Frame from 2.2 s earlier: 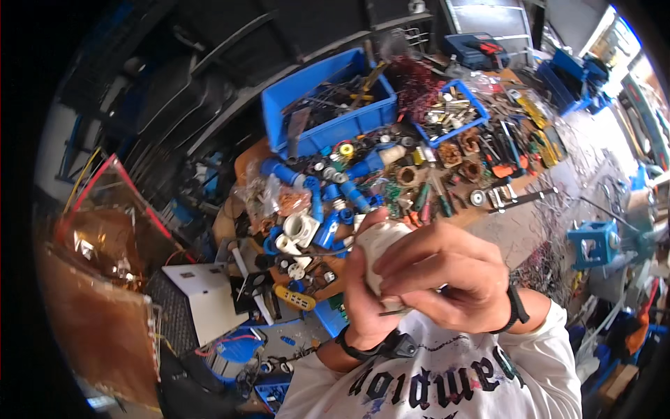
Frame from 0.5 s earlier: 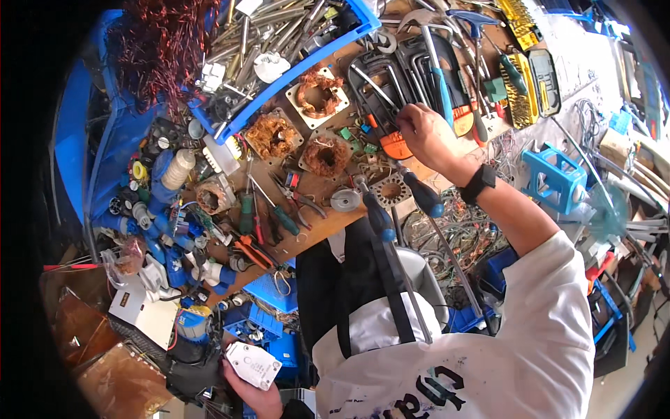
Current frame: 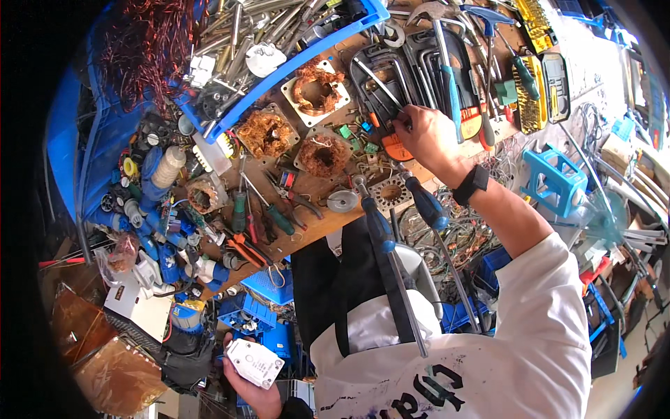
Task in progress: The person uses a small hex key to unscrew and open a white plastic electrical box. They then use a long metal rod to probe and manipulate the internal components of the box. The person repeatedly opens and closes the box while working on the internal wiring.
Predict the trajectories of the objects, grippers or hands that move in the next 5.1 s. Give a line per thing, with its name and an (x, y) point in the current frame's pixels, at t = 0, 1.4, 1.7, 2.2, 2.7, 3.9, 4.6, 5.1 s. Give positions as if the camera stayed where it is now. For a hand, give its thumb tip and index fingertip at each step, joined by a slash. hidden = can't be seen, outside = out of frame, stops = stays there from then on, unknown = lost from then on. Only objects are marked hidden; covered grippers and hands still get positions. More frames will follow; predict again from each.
white plastic electrical box: (254, 362) (262, 367) (262, 371) (265, 372) (262, 376) outside outside outside
long black hex key: hidden hidden hidden hidden (412, 155) outside outside outside
left hand: (220, 360)/(225, 335) (231, 369)/(234, 343) (229, 373)/(231, 347) (232, 375)/(234, 350) (231, 378)/(232, 353) outside outside outside
right hand: (395, 123)/(405, 120) (410, 99)/(410, 90) (397, 118)/(394, 98) (398, 134)/(400, 97) (411, 137)/(411, 126) unknown

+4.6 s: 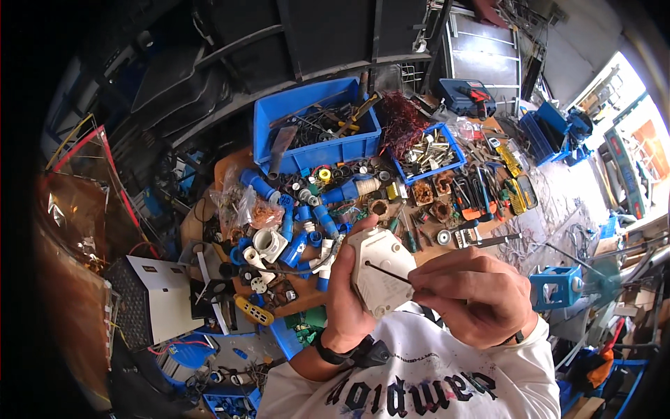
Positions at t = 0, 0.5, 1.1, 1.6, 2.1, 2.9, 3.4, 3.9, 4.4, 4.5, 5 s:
white plastic electrical box: (382, 271) (374, 280) (357, 294) (360, 298) (357, 295) (365, 300) (362, 295) (380, 313) (381, 314) (383, 316) (381, 321)
long black hex key: (402, 279) (385, 296) (371, 315) (365, 321) (365, 320) (399, 313) (390, 317) (372, 288) (394, 300) (392, 301) (374, 302)
left hand: (337, 246)/(371, 220) (338, 255)/(366, 226) (307, 271)/(339, 240) (317, 276)/(348, 244) (320, 276)/(356, 243) (312, 278)/(360, 244) (316, 275)/(363, 245) (329, 279)/(377, 261) (334, 276)/(382, 257) (336, 277)/(385, 258) (330, 276)/(378, 265)
right hand: (418, 296)/(430, 282) (406, 319)/(399, 307) (376, 350)/(367, 329) (374, 352)/(374, 345) (379, 336)/(377, 334) (404, 323)/(401, 315) (397, 324)/(389, 320) (382, 302)/(372, 292) (385, 310)/(385, 300) (383, 314)/(388, 304) (379, 313)/(387, 302)

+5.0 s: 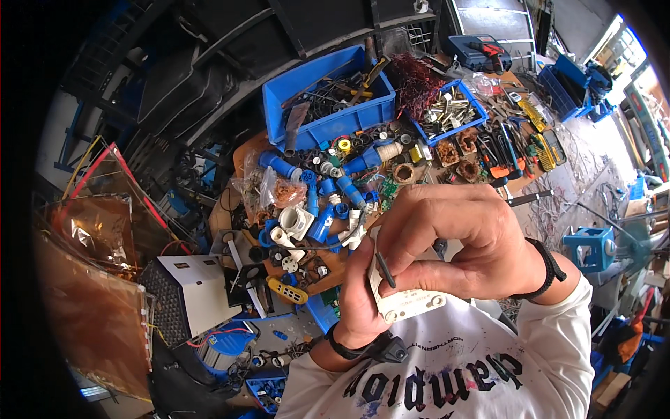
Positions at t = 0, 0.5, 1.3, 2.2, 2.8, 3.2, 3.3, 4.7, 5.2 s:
white plastic electrical box: (404, 291) (408, 288) (407, 286) (397, 281) (384, 278) (397, 276) (408, 277) (542, 284) (553, 279)
long black hex key: (385, 270) (388, 273) (437, 253) (433, 266) (410, 312) (407, 300) (424, 282) (586, 240) (596, 272)
left hand: (346, 245)/(397, 229) (361, 246)/(407, 222) (358, 247)/(414, 220) (347, 244)/(400, 211) (353, 244)/(391, 207) (365, 244)/(408, 218) (371, 241)/(414, 219) (510, 287)/(511, 210) (524, 288)/(522, 211)
right hand: (392, 282)/(399, 269) (393, 274)/(385, 265) (434, 263)/(437, 248) (407, 278)/(409, 268) (394, 292)/(391, 292) (395, 277)/(390, 282) (399, 272)/(393, 273) (587, 233)/(590, 229) (590, 274)/(604, 265)

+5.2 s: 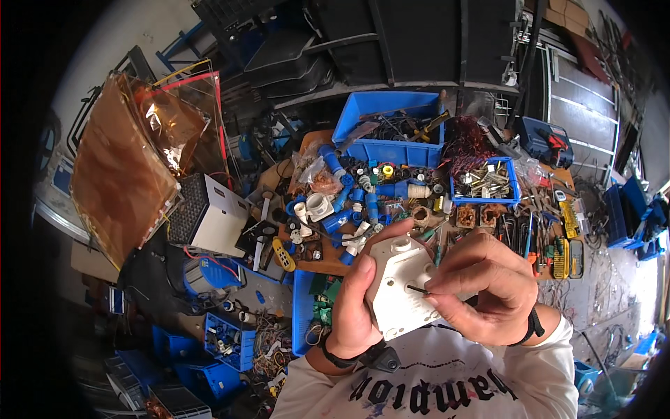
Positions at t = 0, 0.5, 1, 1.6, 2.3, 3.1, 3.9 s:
white plastic electrical box: (402, 287) (409, 292) (411, 291) (414, 291) (435, 299) (440, 301) (442, 299)
long black hex key: (427, 292) (420, 298) (421, 300) (421, 295) (454, 272) (455, 283) (450, 284)
left hand: (354, 254)/(400, 221) (375, 262)/(416, 226) unknown
right hand: (427, 295)/(434, 286) (426, 304)/(432, 294) (427, 309)/(431, 296) (433, 298)/(436, 292) (466, 275)/(469, 270) (467, 288)/(472, 282) (463, 290)/(469, 286)

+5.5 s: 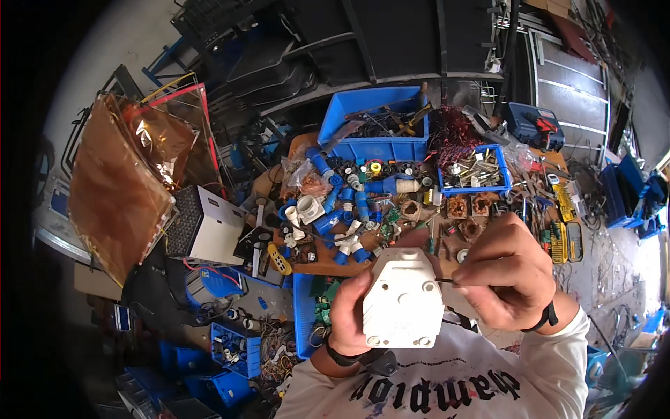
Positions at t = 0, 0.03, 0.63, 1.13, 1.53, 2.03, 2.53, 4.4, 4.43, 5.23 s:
white plastic electrical box: (403, 300) (404, 300) (410, 300) (412, 300) (414, 297) (416, 298) (417, 299) (409, 303) (408, 302) (308, 243)
long black hex key: (450, 281) (451, 279) (458, 266) (460, 270) (457, 271) (451, 273) (452, 274) (441, 275) (440, 274) (340, 226)
left hand: (356, 275)/(418, 235) (356, 276)/(420, 236) (359, 276)/(426, 235) (359, 273)/(422, 234) (372, 276)/(426, 235) (368, 282)/(421, 235) (378, 285)/(414, 234) (364, 285)/(417, 246) (365, 284)/(416, 245) (281, 218)/(336, 205)
right hand: (453, 288)/(456, 276) (457, 285)/(461, 274) (460, 271)/(466, 259) (458, 275)/(462, 264) (456, 277)/(461, 266) (449, 282)/(455, 269) (447, 281)/(452, 268) (440, 291)/(446, 282) (439, 291)/(444, 281) (338, 241)/(339, 233)

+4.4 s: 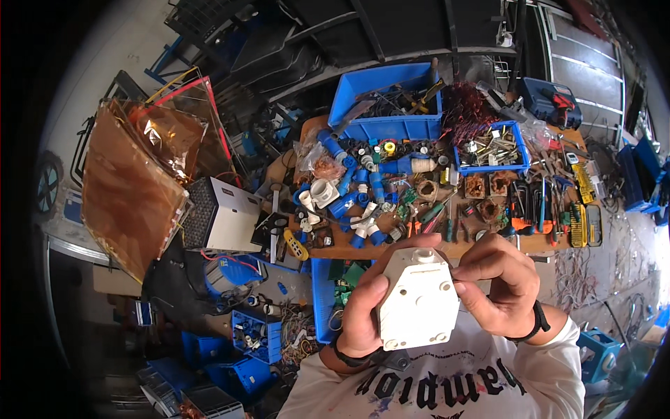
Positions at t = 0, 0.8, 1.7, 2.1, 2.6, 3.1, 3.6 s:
white plastic electrical box: (418, 299) (314, 235) (305, 243) (304, 236) (308, 231) (336, 240) (350, 250)
long black hex key: (453, 268) (347, 216) (299, 252) (292, 251) (295, 257) (324, 259) (339, 250)
left hand: (370, 281)/(427, 235) (285, 210)/(342, 193) (284, 212)/(340, 205) (282, 208)/(339, 200) (291, 216)/(339, 200) (331, 222)/(364, 212) (345, 229)/(383, 231)
right hand: (452, 286)/(457, 276) (345, 232)/(345, 223) (293, 285)/(306, 279) (282, 280)/(287, 277) (285, 261)/(285, 262) (330, 246)/(318, 239) (335, 242)/(339, 243)

